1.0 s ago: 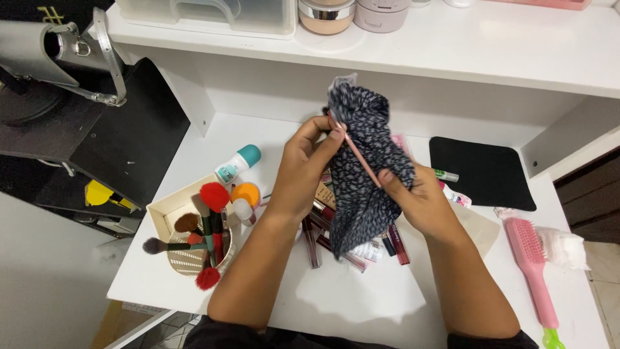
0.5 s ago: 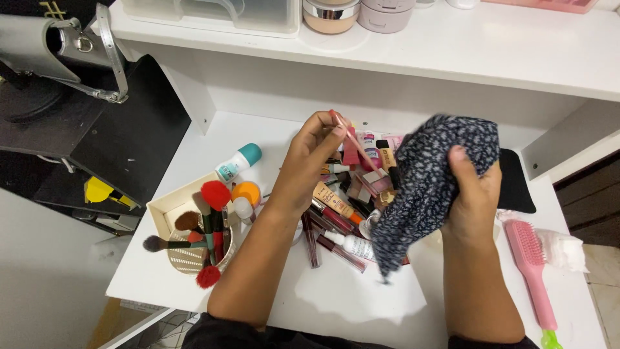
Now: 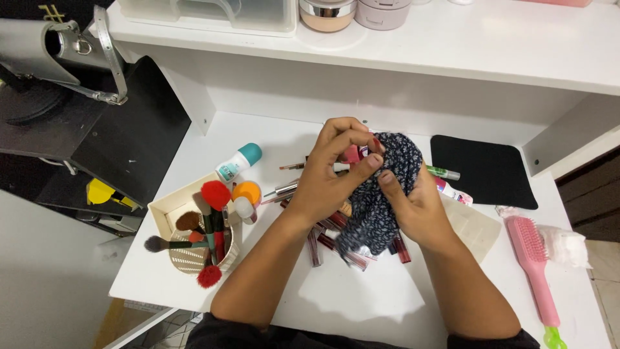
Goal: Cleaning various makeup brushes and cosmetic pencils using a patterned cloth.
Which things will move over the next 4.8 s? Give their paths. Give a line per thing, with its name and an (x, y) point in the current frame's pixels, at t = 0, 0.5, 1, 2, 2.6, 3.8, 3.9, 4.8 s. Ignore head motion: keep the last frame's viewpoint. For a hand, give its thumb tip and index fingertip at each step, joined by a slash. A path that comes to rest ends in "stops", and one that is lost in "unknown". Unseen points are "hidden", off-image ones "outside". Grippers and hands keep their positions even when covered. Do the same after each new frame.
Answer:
dark floral patterned cloth: (380, 194) (355, 219) (392, 177) (424, 185) (301, 226) (272, 235) (300, 230) (368, 210)
slim pink makeup brush: (374, 148) (376, 145) (378, 142) (384, 166) (269, 222) hidden hidden hidden
thin brown-tipped eye brush: (294, 167) (294, 167) (294, 167) (294, 167) (294, 167) (294, 167) (294, 167) (281, 163)
left hand: (380, 162)/(378, 151) (357, 140)/(360, 133) (365, 150)/(378, 141) (380, 171)/(388, 160) (276, 225)/(272, 210) (211, 252)/(204, 244) (240, 255)/(237, 246) (266, 172)/(271, 163)
right hand: (384, 174)/(379, 155) (369, 174)/(352, 171) (415, 168)/(395, 153) (451, 148)/(435, 147) (291, 217)/(290, 200) (250, 214)/(261, 200) (274, 207)/(293, 195) (345, 187)/(370, 182)

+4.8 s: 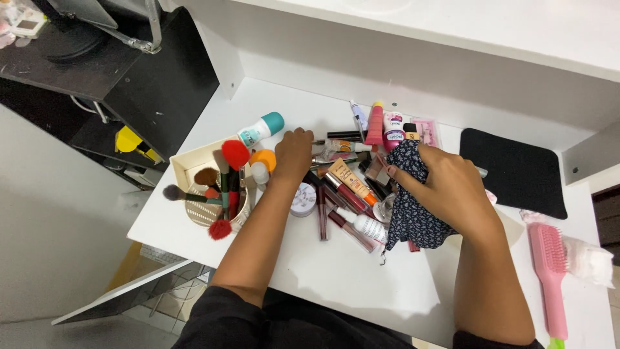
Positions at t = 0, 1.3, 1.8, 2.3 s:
dark floral patterned cloth: (412, 199) (359, 189) (335, 213) (392, 174)
thin brown-tipped eye brush: (317, 142) (356, 155) (355, 158) (353, 160)
left hand: (304, 149)/(309, 141) (359, 154)/(362, 150) (283, 115)/(295, 113) (346, 161)/(347, 152)
right hand: (391, 173)/(418, 171) (358, 165)/(363, 149) (336, 186)/(330, 181) (404, 181)/(400, 149)

